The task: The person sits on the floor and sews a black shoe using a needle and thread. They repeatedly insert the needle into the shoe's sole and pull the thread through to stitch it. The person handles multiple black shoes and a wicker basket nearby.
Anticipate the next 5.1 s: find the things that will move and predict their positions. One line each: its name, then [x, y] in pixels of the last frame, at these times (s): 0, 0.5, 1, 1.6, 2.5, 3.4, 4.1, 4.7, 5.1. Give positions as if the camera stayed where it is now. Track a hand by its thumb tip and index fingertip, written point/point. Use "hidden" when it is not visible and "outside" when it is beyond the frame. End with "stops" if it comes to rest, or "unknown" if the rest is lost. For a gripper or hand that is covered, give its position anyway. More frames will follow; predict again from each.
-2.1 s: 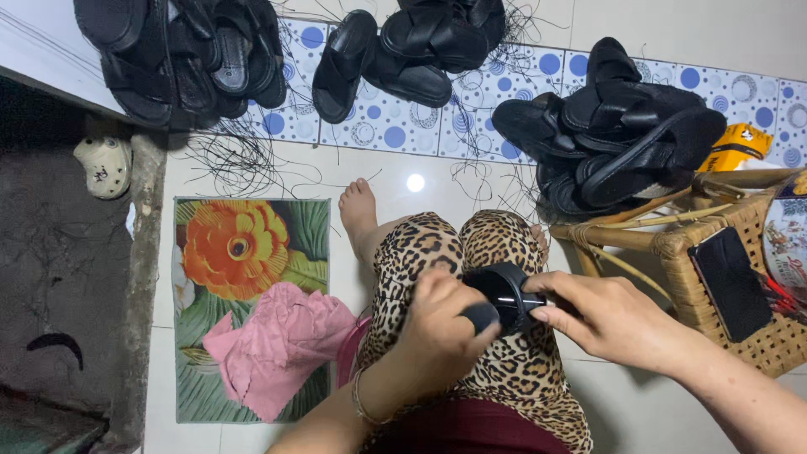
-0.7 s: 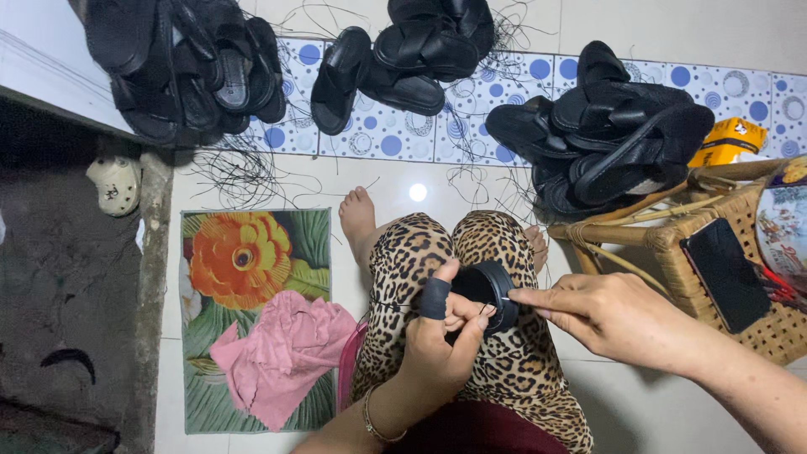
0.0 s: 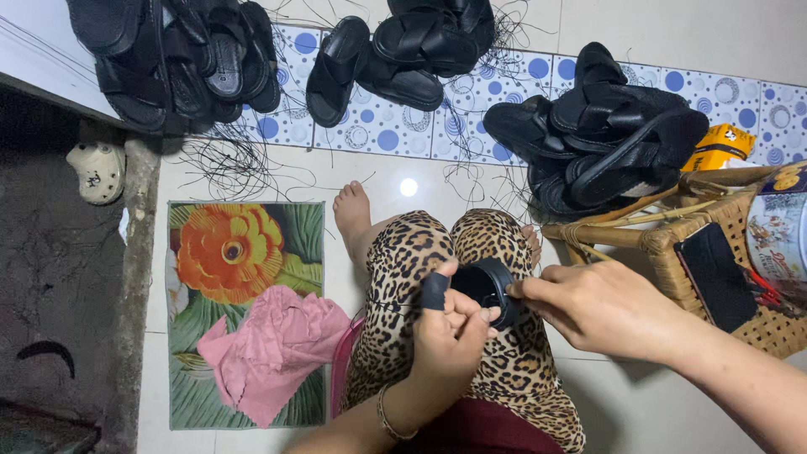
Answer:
black sandal: [484, 293] [491, 294] [488, 297] [487, 306] [487, 305] [489, 302] [483, 299] [487, 309] [479, 291]
stitching awl needle: [514, 295] [518, 298] [515, 298] hidden hidden [565, 315] hidden hidden [534, 341]
black sewing thread: [488, 308] [483, 297] [480, 297] [480, 294] [511, 301] hidden hidden hidden hidden
left hand: [486, 312]/[454, 265] [480, 304]/[459, 256] [470, 298]/[444, 242] [457, 272]/[464, 234] [446, 309]/[460, 287] [486, 321]/[472, 297] [482, 297]/[454, 316] [301, 261]/[299, 273] [492, 342]/[476, 321]
right hand: [533, 311]/[518, 294] [533, 314]/[519, 300] [520, 311]/[521, 296] [598, 318]/[565, 281] [545, 290]/[540, 294] [532, 316]/[537, 328] [521, 263]/[534, 288] [492, 318]/[493, 248] [507, 328]/[517, 291]

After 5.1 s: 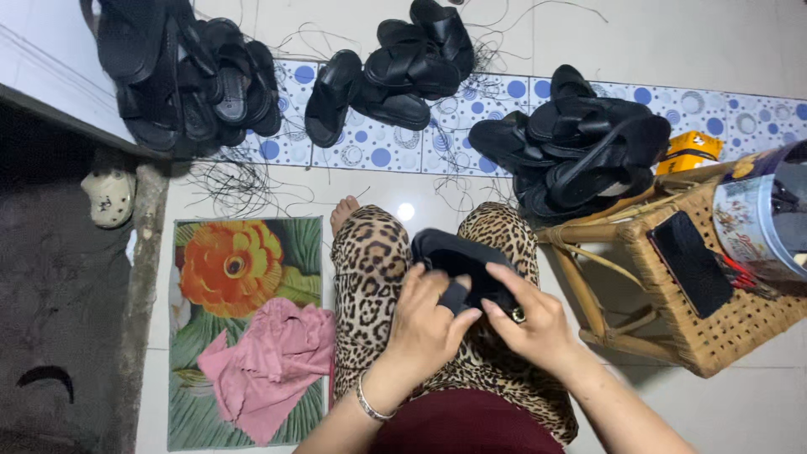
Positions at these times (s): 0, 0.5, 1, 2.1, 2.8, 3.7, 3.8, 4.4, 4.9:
stitching awl needle: [514, 313] [550, 295] [508, 298] [491, 292] [506, 295] [561, 345] [564, 346] [667, 280] [713, 262]
black sewing thread: hidden hidden hidden hidden [476, 295] [475, 298] [461, 293] [543, 278] [522, 288]
left hand: [473, 308]/[459, 294] [253, 286]/[234, 298] [490, 315]/[471, 252] [492, 307]/[474, 244] [464, 298]/[470, 296] [447, 278]/[450, 268] [426, 271]/[429, 258] [404, 303]/[398, 312] [337, 273]/[325, 251]
right hand: [490, 304]/[496, 266] [544, 307]/[528, 266] [537, 324]/[507, 295] [512, 308]/[515, 297] [511, 309]/[505, 282] [538, 314]/[549, 333] [538, 317]/[534, 328] [639, 255]/[642, 257] [682, 244]/[689, 224]

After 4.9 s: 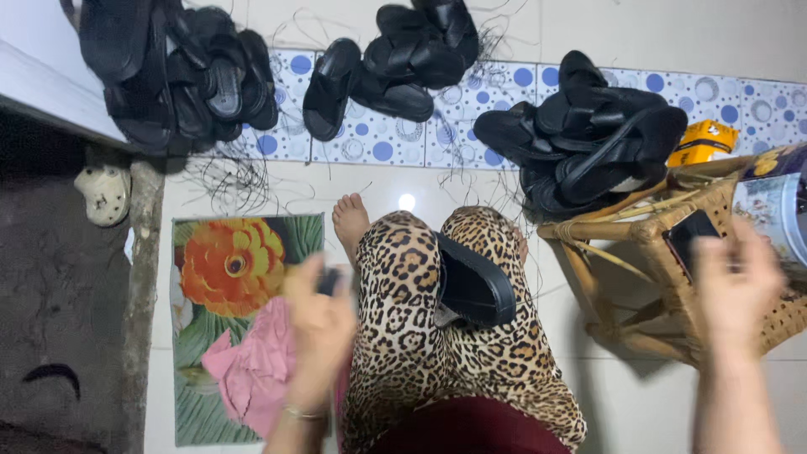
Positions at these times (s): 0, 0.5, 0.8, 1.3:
stitching awl needle: [734, 262] [548, 309] [539, 310] [548, 321]
black sewing thread: [534, 296] [512, 307] [507, 299] hidden
left hand: [340, 281]/[326, 258] [484, 310]/[467, 294] [480, 297]/[449, 317] [493, 307]/[493, 287]
right hand: [701, 243]/[709, 222] [514, 306]/[537, 317] [512, 295]/[527, 310] [515, 316]/[525, 324]

